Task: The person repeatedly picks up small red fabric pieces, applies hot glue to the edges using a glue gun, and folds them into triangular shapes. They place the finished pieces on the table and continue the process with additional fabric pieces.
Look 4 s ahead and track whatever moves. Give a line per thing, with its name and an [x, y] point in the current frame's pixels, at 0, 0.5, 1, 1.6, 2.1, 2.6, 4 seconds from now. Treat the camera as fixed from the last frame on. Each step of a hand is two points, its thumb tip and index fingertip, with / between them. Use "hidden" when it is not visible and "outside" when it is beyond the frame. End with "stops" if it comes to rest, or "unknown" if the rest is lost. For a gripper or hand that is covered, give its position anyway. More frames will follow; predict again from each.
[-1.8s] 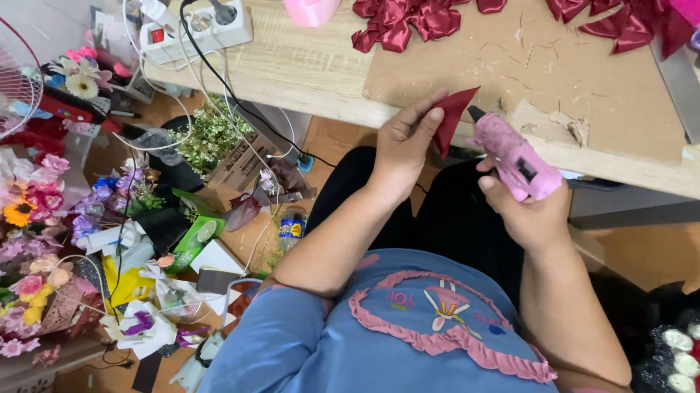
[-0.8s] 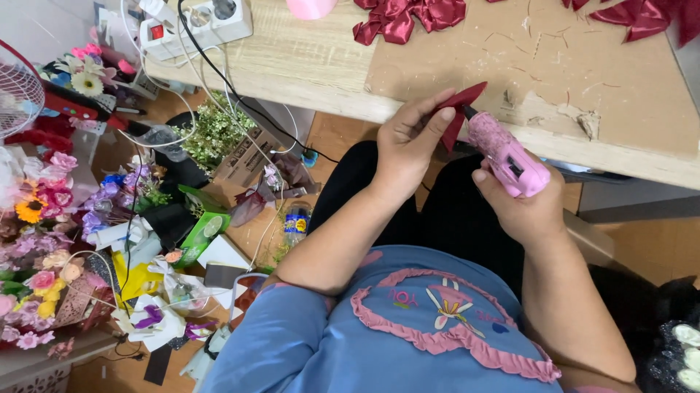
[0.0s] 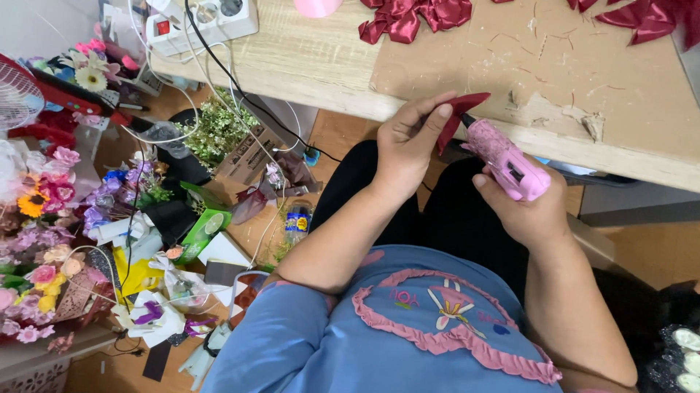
pink hot glue gun: [505, 158] [510, 157] [499, 173] [490, 173] [492, 173] [496, 168] [600, 84]
red satin fabric piece: [457, 115] [458, 116] [451, 108] [454, 111] [453, 113] [450, 108] [485, 132]
left hand: [447, 107]/[450, 89] [449, 107]/[454, 93] [436, 106]/[438, 86] [441, 110]/[444, 92] [440, 112]/[443, 93] [434, 103]/[437, 86] [470, 128]/[472, 107]
right hand: [478, 177]/[490, 173] [481, 176]/[494, 174] [475, 191]/[488, 183] [468, 189]/[485, 177] [469, 187]/[487, 175] [480, 185]/[499, 184] [477, 164]/[473, 172]

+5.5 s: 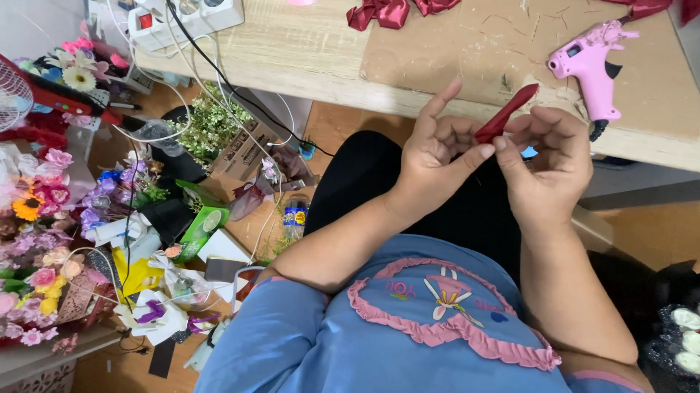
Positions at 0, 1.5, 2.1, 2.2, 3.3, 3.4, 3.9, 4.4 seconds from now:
red satin fabric piece: [503, 116] [503, 146] [492, 155] [487, 155] [476, 167] [477, 166] [476, 166] [483, 163]
left hand: [488, 151]/[456, 84] [492, 166]/[501, 119] [487, 141]/[492, 149] [483, 139]/[486, 149] [485, 149]/[484, 155] [484, 147]/[484, 156] [482, 143]/[487, 151] [490, 150]/[494, 153]
right hand: [499, 139]/[539, 115] [530, 122]/[539, 114] [513, 137]/[517, 130] [506, 143]/[509, 136] [504, 152]/[493, 155] [502, 151]/[494, 153] [489, 159]/[492, 154] [510, 164]/[510, 154]

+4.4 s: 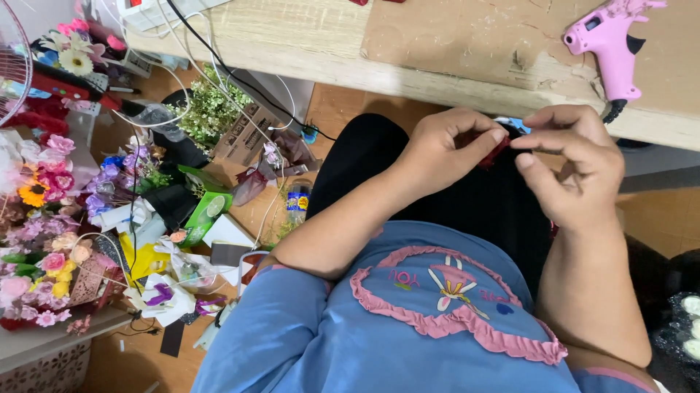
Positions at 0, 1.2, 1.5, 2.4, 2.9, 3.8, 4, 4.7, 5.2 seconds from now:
red satin fabric piece: [491, 148] [515, 118] [512, 121] [509, 117] [490, 72] hidden hidden hidden hidden
red satin fabric piece: hidden hidden hidden outside outside hidden hidden [551, 61] [476, 118]
left hand: [500, 135]/[503, 138] [493, 134]/[496, 132] [491, 132]/[492, 132] [491, 123]/[488, 128] [475, 81]/[468, 78] outside outside outside [471, 110]/[473, 110]
right hand: [520, 150]/[521, 139] [528, 127]/[562, 101] [531, 132]/[560, 99] [518, 133]/[561, 126] [534, 124]/[576, 74] [662, 3]/outside outside/[654, 10] [613, 60]/[579, 73] [582, 77]/[601, 37]

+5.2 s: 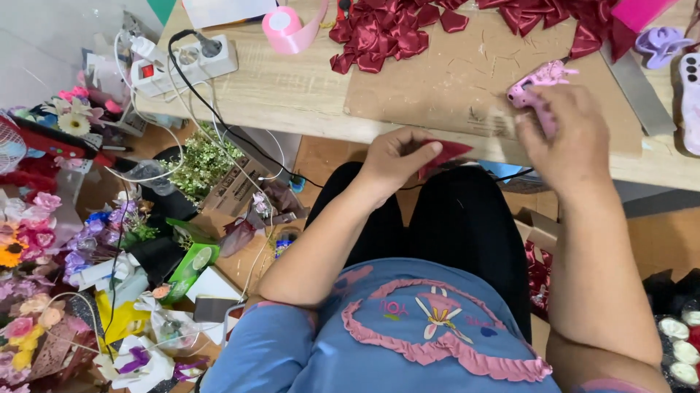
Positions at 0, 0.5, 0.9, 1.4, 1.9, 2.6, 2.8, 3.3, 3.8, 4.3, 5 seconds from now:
pink hot glue gun: [538, 92] [552, 83] [529, 135] [463, 174] [463, 173] [462, 175] [463, 175] [454, 186] [452, 186] [471, 174] [531, 101]
red satin fabric piece: [443, 154] [416, 137] [420, 136] [416, 136] [416, 139] [416, 141] [416, 142] [405, 137] [408, 140] [407, 138] [414, 139]
left hand: [438, 147]/[439, 147] [406, 133]/[405, 131] [412, 134]/[413, 118] [407, 131]/[407, 124] [411, 134]/[414, 128] [409, 134]/[408, 126] [411, 135]/[413, 127] [395, 132]/[395, 123] [399, 136]/[399, 126] [395, 137]/[395, 126] [401, 138]/[403, 130]
right hand: [521, 119]/[530, 90] [544, 102]/[570, 78] [495, 166]/[505, 145] [441, 192]/[456, 183] [444, 189]/[459, 185] [445, 190]/[459, 189] [446, 190]/[459, 188] [443, 206]/[449, 200] [439, 207]/[450, 197] [454, 194]/[465, 184] [525, 116]/[562, 98]

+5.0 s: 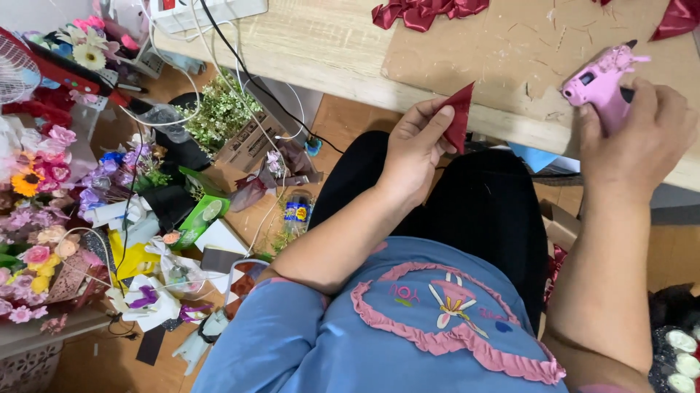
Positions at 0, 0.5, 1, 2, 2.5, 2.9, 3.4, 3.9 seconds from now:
red satin fabric piece: [458, 115] [479, 127] [489, 133] [499, 133] [505, 150] [506, 154] [498, 169] [487, 168]
left hand: [446, 112]/[449, 103] [468, 125]/[470, 115] [478, 136]/[481, 124] [501, 154]/[489, 118] [498, 165]/[502, 138] [502, 168]/[507, 143] [499, 156]/[501, 163] [492, 148]/[501, 149]
right hand: [586, 103]/[638, 87] [481, 163]/[488, 160] [497, 149]/[495, 149] [496, 151]/[542, 129] [541, 136]/[544, 136] [536, 139]/[542, 141] [519, 151]/[522, 146] [510, 161]/[504, 158]

